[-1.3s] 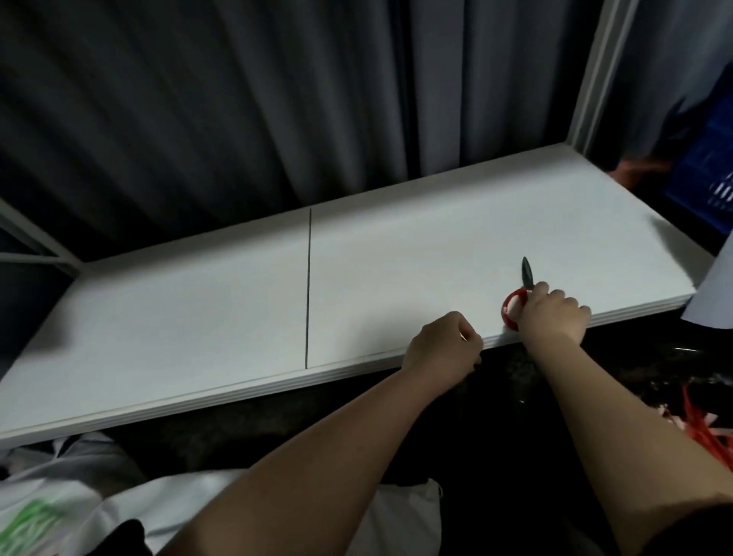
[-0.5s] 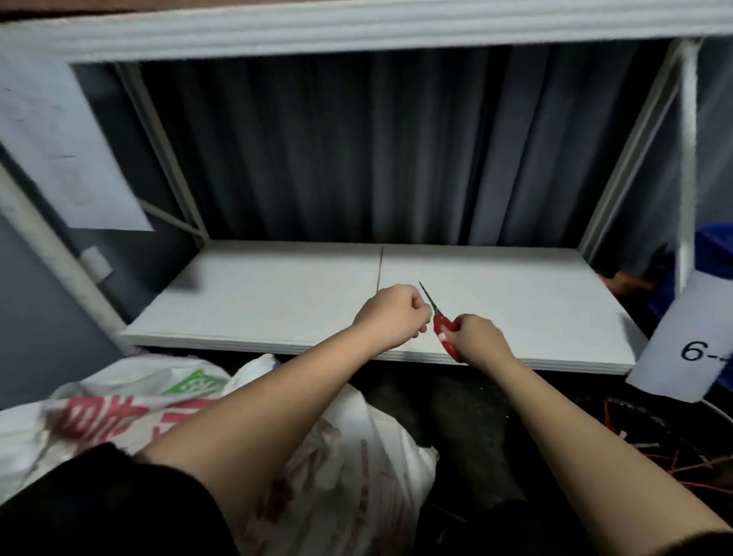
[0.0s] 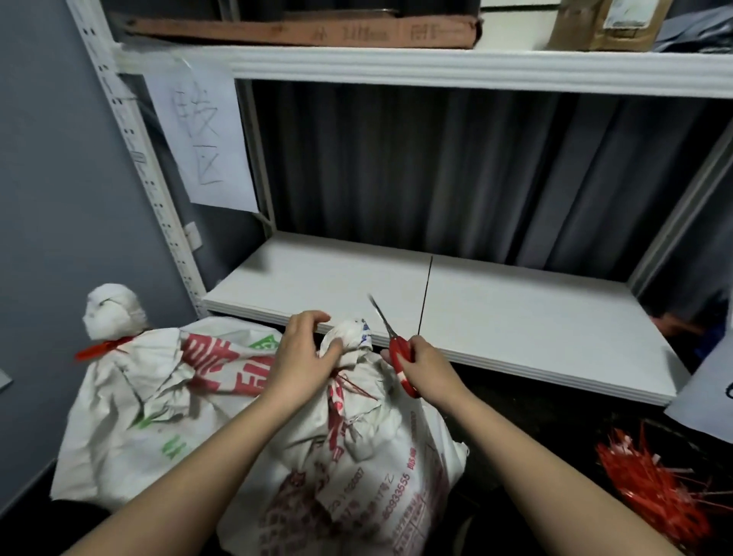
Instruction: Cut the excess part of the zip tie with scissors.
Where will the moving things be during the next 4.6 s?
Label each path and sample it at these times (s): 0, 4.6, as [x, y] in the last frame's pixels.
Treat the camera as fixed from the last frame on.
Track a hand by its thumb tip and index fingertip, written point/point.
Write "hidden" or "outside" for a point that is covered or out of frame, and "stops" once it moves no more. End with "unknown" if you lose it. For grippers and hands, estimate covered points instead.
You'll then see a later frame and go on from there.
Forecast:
red-handled scissors: [397, 347] [273, 398]
white woven bag with red text and blue-marked knot: [355, 459] [321, 434]
left hand: [339, 337]/[328, 316] [123, 372]/[129, 381]
right hand: [379, 348]/[402, 358] [241, 395]/[278, 408]

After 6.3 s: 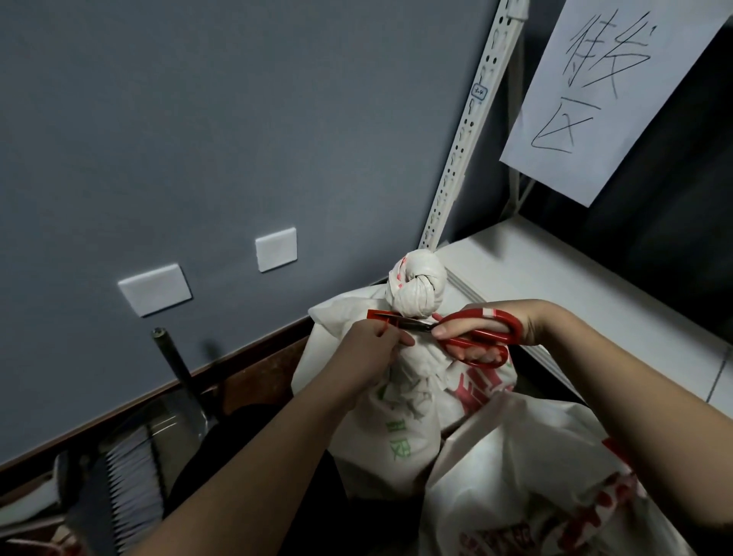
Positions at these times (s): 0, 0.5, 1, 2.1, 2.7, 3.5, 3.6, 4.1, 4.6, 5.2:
red-handled scissors: [458, 334] [453, 333] [459, 332] outside hidden outside outside outside outside outside
thin red zip tie tail: [384, 329] [380, 328] [388, 329] outside outside hidden hidden hidden hidden hidden
left hand: [392, 328]/[411, 345] [385, 326]/[406, 341] [394, 328]/[410, 343] outside outside outside outside outside outside outside
right hand: [431, 333]/[462, 353] [432, 337]/[461, 352] [431, 338]/[464, 355] outside outside outside outside outside outside outside

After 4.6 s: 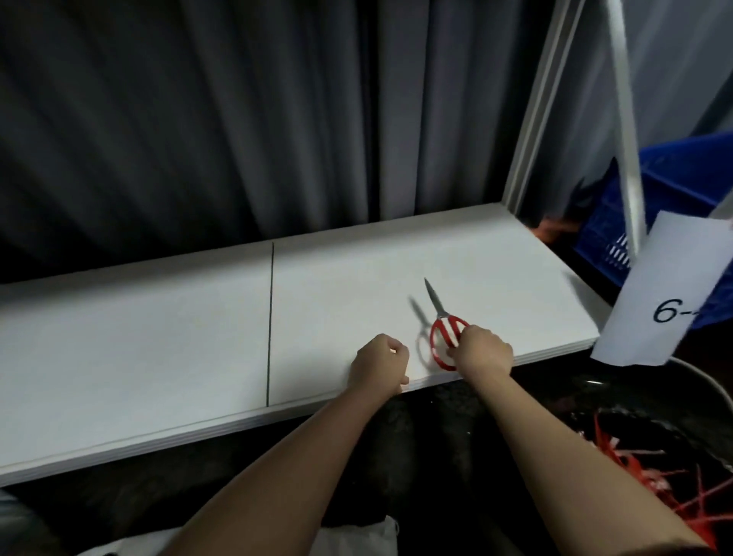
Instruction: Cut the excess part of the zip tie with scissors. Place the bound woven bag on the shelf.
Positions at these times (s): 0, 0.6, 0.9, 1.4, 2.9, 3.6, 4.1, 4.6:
white woven bag with red text and blue-marked knot: [344, 541] [344, 541] [344, 541] [344, 541] outside hidden outside outside
left hand: [401, 345]/[408, 351] [395, 368]/[402, 375] [387, 368]/[392, 376] [77, 399]/[91, 411] outside outside outside outside
right hand: [449, 338]/[466, 338] [450, 340]/[460, 339] [444, 337]/[462, 339] [215, 361]/[217, 374] unknown

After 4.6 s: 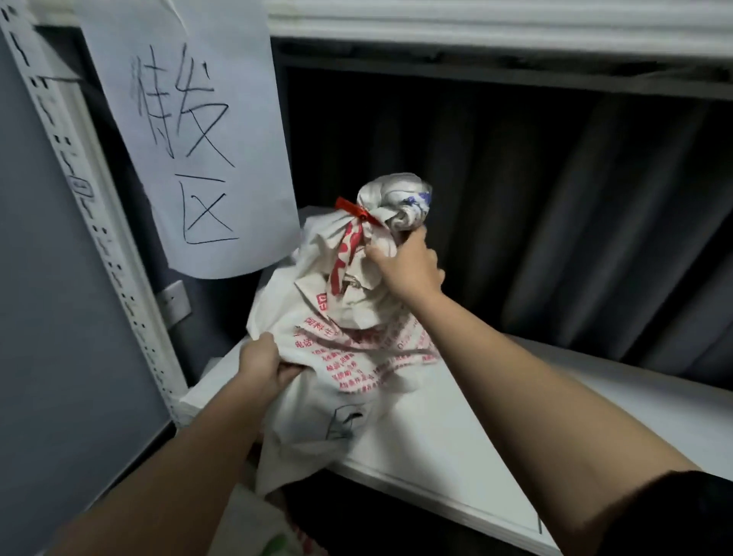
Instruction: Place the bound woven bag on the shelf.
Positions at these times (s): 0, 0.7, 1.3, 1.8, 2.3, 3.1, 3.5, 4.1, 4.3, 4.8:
white woven bag with red text and blue-marked knot: [344, 338] [325, 321] [319, 309] [318, 325] stops
white woven bag with green logo and red characters: [258, 530] [258, 530] [258, 530] [258, 530] outside outside outside outside [572, 445] [519, 419]
left hand: [275, 340]/[282, 338] [301, 377]/[301, 335] [288, 386]/[278, 335] [206, 459]/[194, 437] outside outside unknown
right hand: [367, 242]/[411, 226] [348, 301]/[376, 264] [317, 385]/[340, 347] [224, 524]/[218, 531] outside unknown

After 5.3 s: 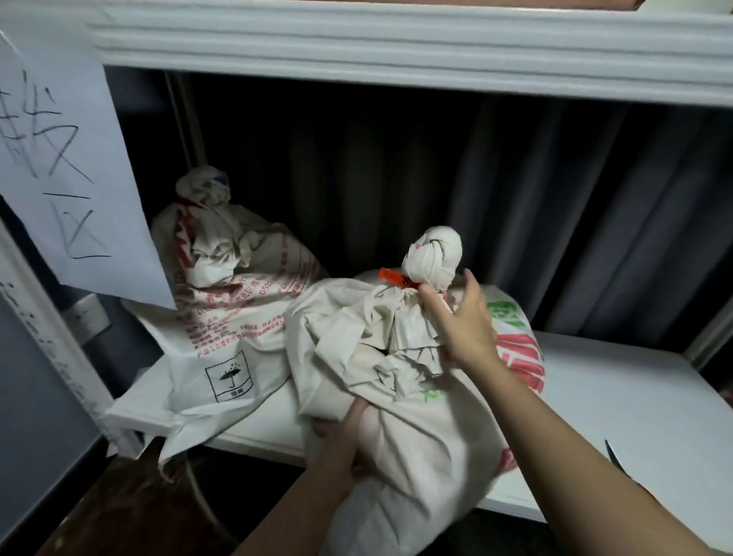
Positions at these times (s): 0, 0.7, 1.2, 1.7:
white woven bag with green logo and red characters: [412, 390] [396, 352] [388, 345] [382, 349]
left hand: [370, 388]/[328, 414] [379, 346]/[337, 348] [352, 339]/[315, 361] [344, 368]/[334, 369]
right hand: [422, 284]/[457, 270] [451, 342]/[446, 343] [412, 342]/[447, 332] [414, 336]/[435, 327]

